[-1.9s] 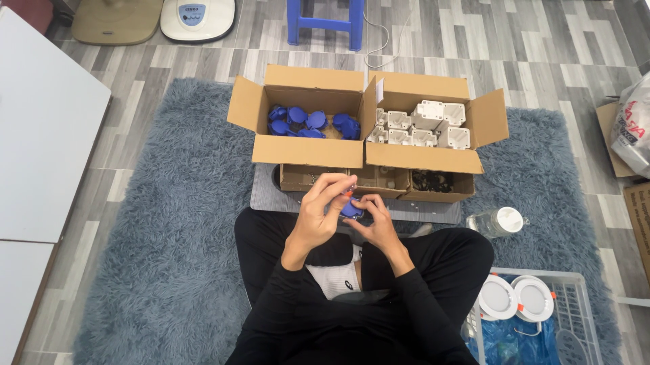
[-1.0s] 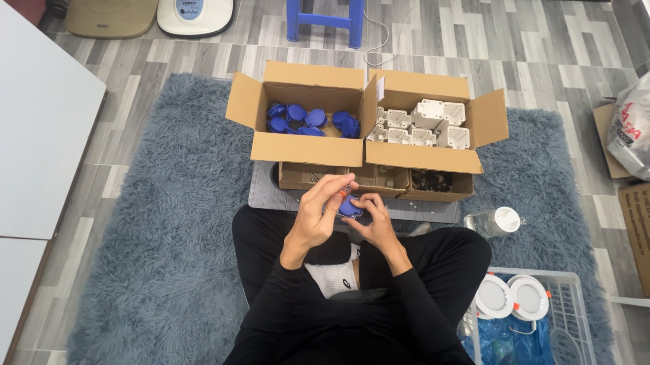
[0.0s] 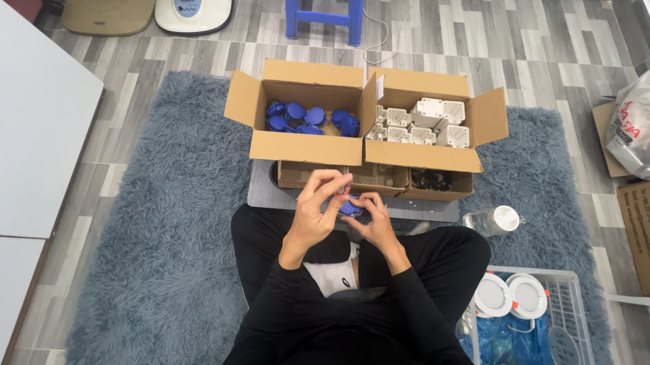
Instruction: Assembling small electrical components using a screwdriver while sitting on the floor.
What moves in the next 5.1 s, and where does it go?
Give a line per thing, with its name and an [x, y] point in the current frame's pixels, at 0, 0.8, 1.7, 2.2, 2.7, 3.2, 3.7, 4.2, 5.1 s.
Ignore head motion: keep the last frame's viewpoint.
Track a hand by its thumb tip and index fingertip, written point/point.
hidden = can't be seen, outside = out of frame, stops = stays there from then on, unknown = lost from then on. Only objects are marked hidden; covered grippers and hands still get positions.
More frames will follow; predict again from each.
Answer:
orange-handled screwdriver: [341, 193] [339, 198] [323, 246] [336, 288] [336, 294] [340, 302] [341, 306] stops
left hand: [348, 194]/[354, 175] [352, 202]/[352, 174] [332, 259]/[341, 238] [348, 302]/[361, 287] [348, 303]/[355, 293] [352, 312]/[359, 299] [345, 318]/[350, 310] [340, 215]/[333, 192] [349, 223]/[337, 195]
right hand: [343, 217]/[351, 202] [343, 218]/[351, 204] [306, 335]/[302, 330] [305, 360]/[296, 357] [333, 360]/[317, 346] outside/[313, 363] [347, 344]/[344, 343] [350, 287]/[342, 286] [356, 254]/[352, 251]

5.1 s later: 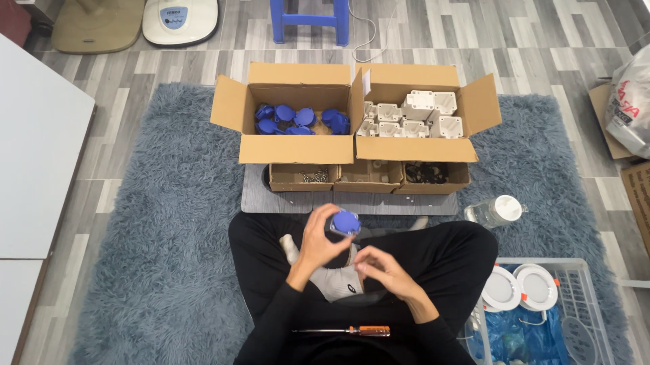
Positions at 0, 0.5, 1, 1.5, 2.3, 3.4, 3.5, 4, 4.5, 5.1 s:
white socket box with blue lid: [343, 225] [354, 254] [362, 255] [357, 257] [355, 260] [360, 257] stops
left hand: [351, 236]/[337, 209] [355, 269]/[353, 241] [356, 279]/[352, 234] [348, 264]/[352, 236] [342, 250]/[353, 239] [346, 250]/[352, 236] [344, 246]/[353, 238] [346, 263]/[354, 241] [352, 276]/[358, 244] [350, 261]/[354, 237]
right hand: [360, 269]/[356, 266] [355, 265]/[365, 237] [357, 271]/[366, 238] [355, 279]/[360, 242] [359, 279]/[359, 242] [357, 271]/[358, 243] [356, 274]/[358, 246] [366, 264]/[364, 233] [367, 260]/[363, 238] [360, 271]/[362, 242]

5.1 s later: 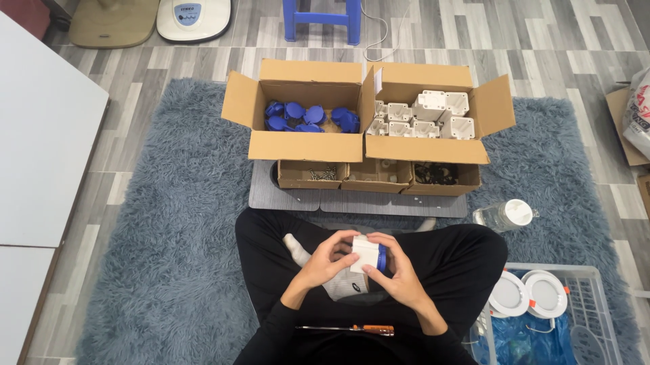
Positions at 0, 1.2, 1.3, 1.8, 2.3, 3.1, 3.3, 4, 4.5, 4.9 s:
left hand: [356, 260]/[359, 236] [357, 276]/[362, 240] [357, 278]/[362, 241] [351, 250]/[361, 238] [359, 270]/[362, 245] [356, 270]/[359, 237] [350, 253]/[360, 236] [354, 260]/[361, 241] [363, 277]/[363, 243] [362, 276]/[361, 240]
right hand: [366, 270]/[368, 241] [375, 259]/[371, 236] [372, 260]/[371, 237] [362, 276]/[367, 246] [374, 263]/[371, 235] [366, 268]/[369, 243] [363, 272]/[368, 248] [363, 270]/[367, 244] [376, 250]/[367, 236] [369, 259]/[371, 238]

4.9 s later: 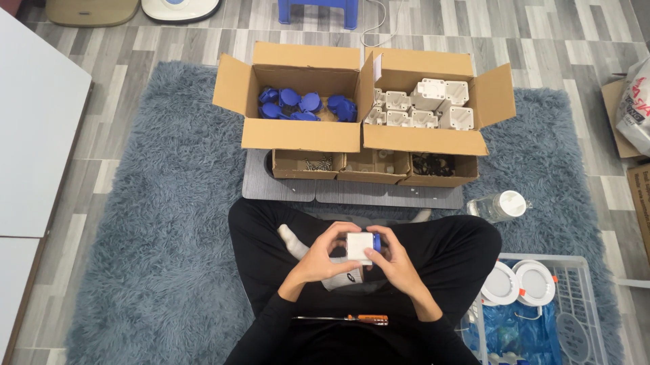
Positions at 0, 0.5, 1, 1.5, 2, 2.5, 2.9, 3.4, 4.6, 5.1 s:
white socket box with blue lid: [363, 246] [362, 244] [364, 247] [364, 246] [365, 247] [373, 247] [581, 291] outside hidden hidden
left hand: [360, 268]/[359, 232] [348, 235]/[355, 225] [358, 257]/[358, 232] [359, 262]/[358, 231] [355, 252]/[355, 227] [356, 251]/[355, 228] [360, 241]/[363, 221] [369, 238]/[370, 222] [309, 106]/[297, 81] [311, 112]/[312, 94]
right hand: [367, 250]/[369, 229] [361, 262]/[369, 228] [372, 248]/[368, 226] [365, 253]/[365, 233] [362, 259]/[368, 233] [377, 259]/[382, 235] [570, 303]/[603, 292] outside/[573, 364] [450, 227]/[455, 239] [454, 219]/[455, 236]

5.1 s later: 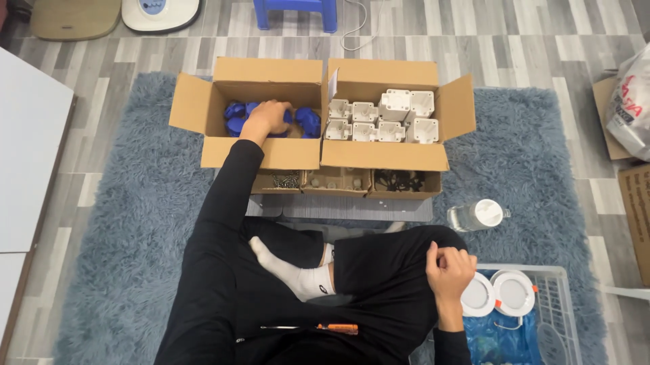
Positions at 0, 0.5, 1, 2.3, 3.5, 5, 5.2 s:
blue socket cover with black core: [283, 116] [271, 136] [294, 237] [315, 231] stops
black rubber gasket: hidden hidden hidden hidden [335, 244] [325, 240] [323, 235]
left hand: [288, 129]/[290, 111] [288, 152]/[282, 125] [313, 249]/[298, 225] [332, 244]/[324, 227] [324, 251]/[323, 238] [314, 244]/[316, 245] [312, 238]/[314, 239]
right hand: [435, 242]/[436, 260] [436, 228]/[439, 236] [407, 186]/[408, 185] [416, 191]/[419, 183] [351, 243]/[348, 233] [335, 244]/[333, 242] [333, 240]/[331, 238]

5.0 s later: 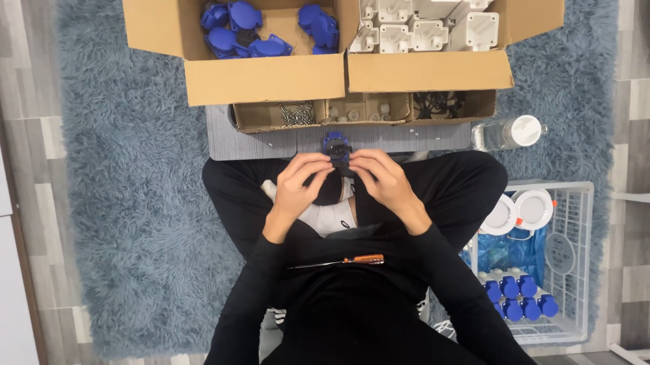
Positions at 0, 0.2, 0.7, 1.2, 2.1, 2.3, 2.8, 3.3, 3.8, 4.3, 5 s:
blue socket cover with black core: [336, 148] [336, 148] [335, 148] [333, 154] [333, 145] [330, 145] [330, 149] [327, 152] [330, 161] [321, 165] [328, 174]
black rubber gasket: [340, 160] [337, 155] [336, 151] [334, 154] [335, 144] [332, 144] [332, 149] [328, 151] [330, 160] [321, 163] [326, 172]
white plastic housing: [437, 5] [437, 5] [437, 5] [437, 5] [437, 5] [437, 5] [437, 5] [437, 5] [438, 1] outside [383, 186]
left hand: [329, 165]/[331, 166] [325, 159]/[328, 159] [325, 157]/[328, 157] [325, 161]/[328, 161] [336, 165]/[326, 146] [339, 158]/[322, 128] [340, 160]/[323, 133] [336, 164]/[319, 135] [339, 174]/[326, 142] [333, 182]/[316, 143] [332, 187]/[315, 146]
right hand: [352, 163]/[350, 161] [348, 159]/[346, 157] [347, 156]/[345, 154] [344, 157]/[343, 156] [346, 155]/[345, 154] [344, 156]/[343, 154] [341, 160]/[341, 157] [358, 148]/[358, 147] [431, 25]/outside [440, 18]/outside [362, 202]/[372, 161]

